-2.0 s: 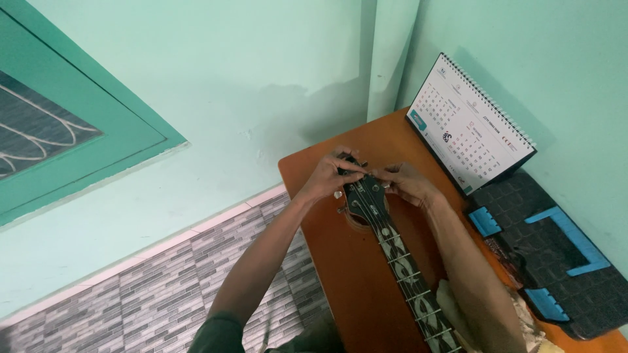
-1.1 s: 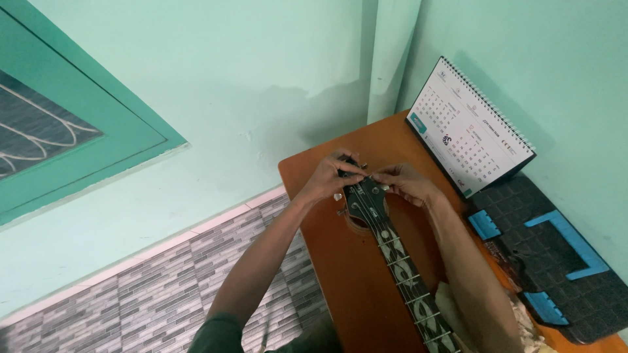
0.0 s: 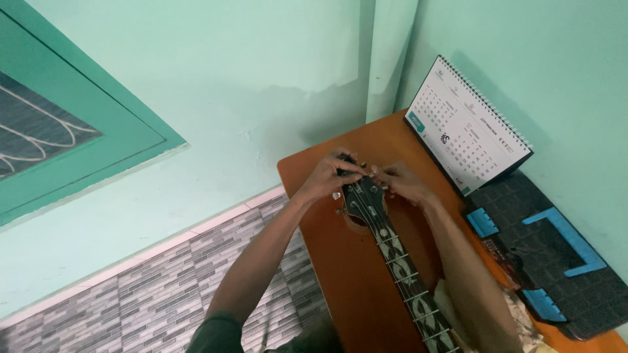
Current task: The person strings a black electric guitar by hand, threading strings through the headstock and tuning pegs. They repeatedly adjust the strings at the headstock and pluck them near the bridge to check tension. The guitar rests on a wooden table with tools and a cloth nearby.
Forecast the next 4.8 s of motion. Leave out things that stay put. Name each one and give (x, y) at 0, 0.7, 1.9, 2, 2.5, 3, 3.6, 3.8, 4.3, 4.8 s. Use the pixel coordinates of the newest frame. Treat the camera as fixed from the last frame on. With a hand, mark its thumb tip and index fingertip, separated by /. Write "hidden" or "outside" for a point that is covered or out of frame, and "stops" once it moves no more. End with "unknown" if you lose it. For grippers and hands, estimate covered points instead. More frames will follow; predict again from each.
right hand: (371, 169)/(372, 184) (370, 171)/(373, 182) (370, 170)/(370, 178) (366, 176)/(367, 175) (369, 171)/(373, 181) (368, 173)/(369, 180) (366, 176)/(367, 174) stops

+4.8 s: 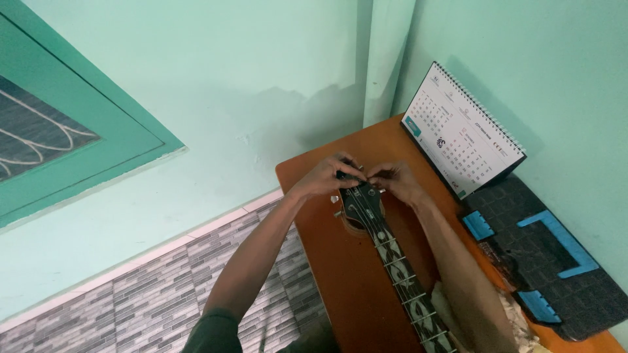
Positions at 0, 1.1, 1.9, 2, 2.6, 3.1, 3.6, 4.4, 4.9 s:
left hand: (360, 185)/(365, 176) (362, 184)/(367, 177) (360, 175)/(370, 166) (348, 159)/(361, 149) (348, 168)/(364, 167) (367, 195)/(360, 146) (371, 196)/(349, 152) (370, 195)/(338, 155) (374, 196)/(338, 154)

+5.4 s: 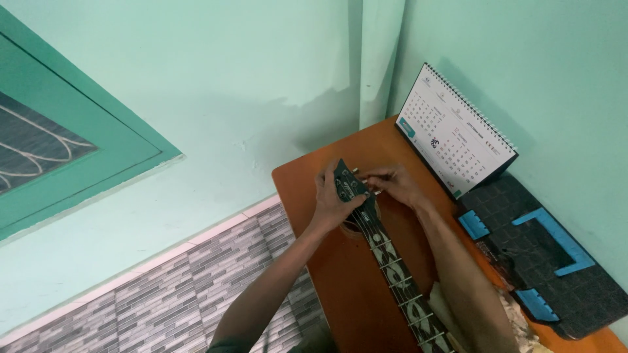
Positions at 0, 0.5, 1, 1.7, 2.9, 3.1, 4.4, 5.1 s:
left hand: (367, 195)/(335, 157) (322, 163)/(339, 152) stops

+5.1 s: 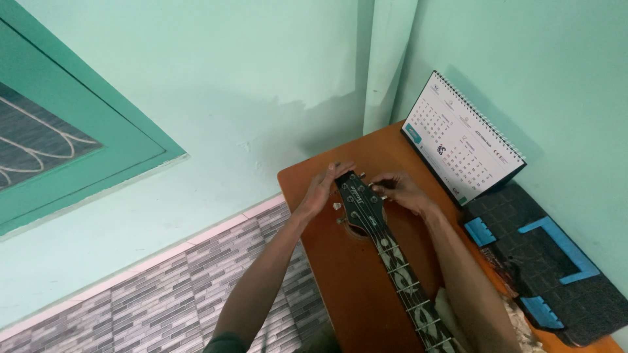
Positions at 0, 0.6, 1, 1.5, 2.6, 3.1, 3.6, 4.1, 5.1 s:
thin metal guitar string: hidden hidden hidden hidden outside outside outside outside (364, 207)
left hand: (331, 163)/(353, 160) (404, 254)/(398, 212) outside outside outside outside outside outside (358, 200)/(358, 202)
right hand: (368, 187)/(366, 183) (406, 199)/(406, 193) outside outside outside outside outside outside (370, 213)/(371, 212)

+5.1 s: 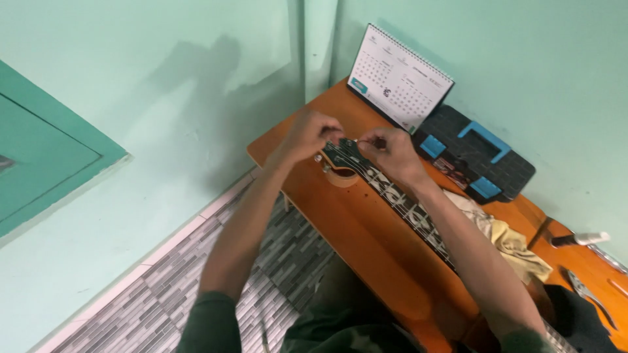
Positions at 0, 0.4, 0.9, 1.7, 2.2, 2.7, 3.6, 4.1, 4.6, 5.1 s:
thin metal guitar string: (351, 140) (349, 141) (353, 147) (351, 143) (351, 143) (450, 243) (399, 201) (357, 156) stops
left hand: (344, 136)/(344, 138) (337, 125)/(345, 125) (335, 128)/(343, 127) (335, 129)/(341, 126) (347, 138)/(344, 136) (323, 131)/(324, 127) (327, 140)/(337, 132) (340, 128)/(345, 129) (338, 129)/(339, 126) (354, 131)/(347, 132)
right hand: (359, 142)/(358, 142) (361, 149)/(361, 148) (371, 155)/(370, 154) (364, 150)/(364, 149) (355, 149)/(357, 144) outside (473, 263)/(475, 260) (370, 169)/(372, 167) stops

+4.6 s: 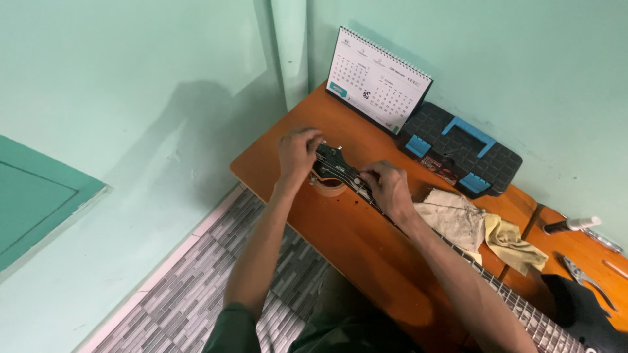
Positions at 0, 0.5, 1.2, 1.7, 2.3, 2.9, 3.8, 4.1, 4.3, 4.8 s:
thin metal guitar string: (342, 161) (345, 161) (341, 157) (333, 155) (332, 154) (332, 155) (337, 152) stops
left hand: (322, 137)/(323, 135) (337, 138)/(331, 140) (339, 137)/(330, 138) (333, 134)/(325, 136) (332, 134)/(323, 136) (330, 132)/(323, 135) (338, 129)/(331, 131) stops
right hand: (361, 174)/(362, 171) (361, 174)/(362, 170) (352, 148)/(351, 153) (334, 148)/(332, 154) (328, 143)/(330, 153) (335, 146)/(330, 144) (337, 141)/(337, 152) (337, 139)/(336, 143) (331, 142)/(334, 152) (331, 141)/(336, 159)

